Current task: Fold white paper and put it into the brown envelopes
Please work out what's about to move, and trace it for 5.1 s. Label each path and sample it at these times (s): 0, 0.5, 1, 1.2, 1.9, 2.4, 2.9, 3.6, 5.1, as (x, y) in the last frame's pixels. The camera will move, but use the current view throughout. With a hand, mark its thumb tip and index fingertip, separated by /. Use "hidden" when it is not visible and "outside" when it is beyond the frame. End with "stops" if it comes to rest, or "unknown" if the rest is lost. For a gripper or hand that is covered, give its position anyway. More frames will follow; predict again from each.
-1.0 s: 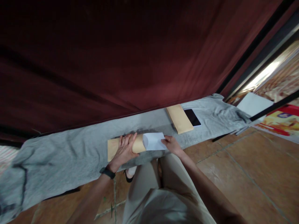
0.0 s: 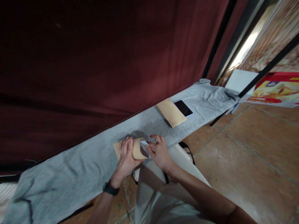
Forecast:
brown paper envelope: (131, 151) (134, 150) (134, 148) (134, 148) (138, 138) (142, 136) (142, 130) stops
folded white paper: (144, 147) (147, 146) (149, 144) (151, 144) hidden hidden hidden hidden hidden
left hand: (143, 157)/(133, 140) (147, 156)/(138, 138) (146, 155)/(141, 137) (146, 154)/(141, 137) (146, 151)/(135, 135) (154, 151)/(151, 147) (147, 146)/(145, 145) (141, 148)/(136, 143) (149, 155)/(149, 146)
right hand: (146, 146)/(145, 146) (148, 144)/(146, 148) (151, 143)/(152, 145) (153, 143)/(155, 143) (154, 141)/(154, 143) (155, 142)/(155, 142) (156, 140)/(156, 140) (153, 146)/(151, 145) (150, 152)/(146, 144)

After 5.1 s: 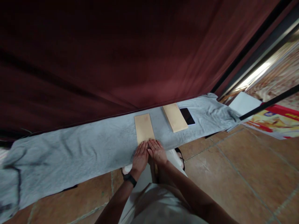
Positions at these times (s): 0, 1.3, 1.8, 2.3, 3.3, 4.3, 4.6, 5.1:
left hand: (147, 153)/(148, 144) (142, 142)/(140, 138) (149, 135)/(144, 133) (149, 141)/(147, 144) (154, 153)/(153, 144) (155, 137)/(155, 129) (156, 127)/(156, 121) (151, 124)/(151, 119)

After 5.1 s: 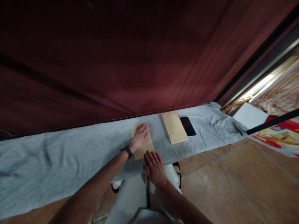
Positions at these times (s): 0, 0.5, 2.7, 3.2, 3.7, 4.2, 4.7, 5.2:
left hand: (147, 133)/(148, 127) (144, 171)/(144, 158) (152, 171)/(150, 158) (153, 169)/(152, 156) (151, 167)/(151, 157) (144, 171)/(144, 159) (153, 152)/(155, 143) (146, 132)/(146, 125)

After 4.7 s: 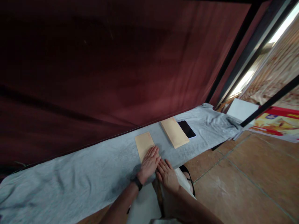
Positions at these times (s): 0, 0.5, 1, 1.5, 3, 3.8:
left hand: (158, 159)/(159, 150) (149, 141)/(148, 134) (142, 172)/(141, 164) (146, 165)/(144, 164) (153, 162)/(149, 165) (149, 165)/(147, 162)
right hand: (157, 173)/(154, 164) (158, 172)/(154, 163) (158, 172)/(154, 163) (158, 172)/(154, 163) (163, 156)/(161, 156) (160, 172)/(157, 162)

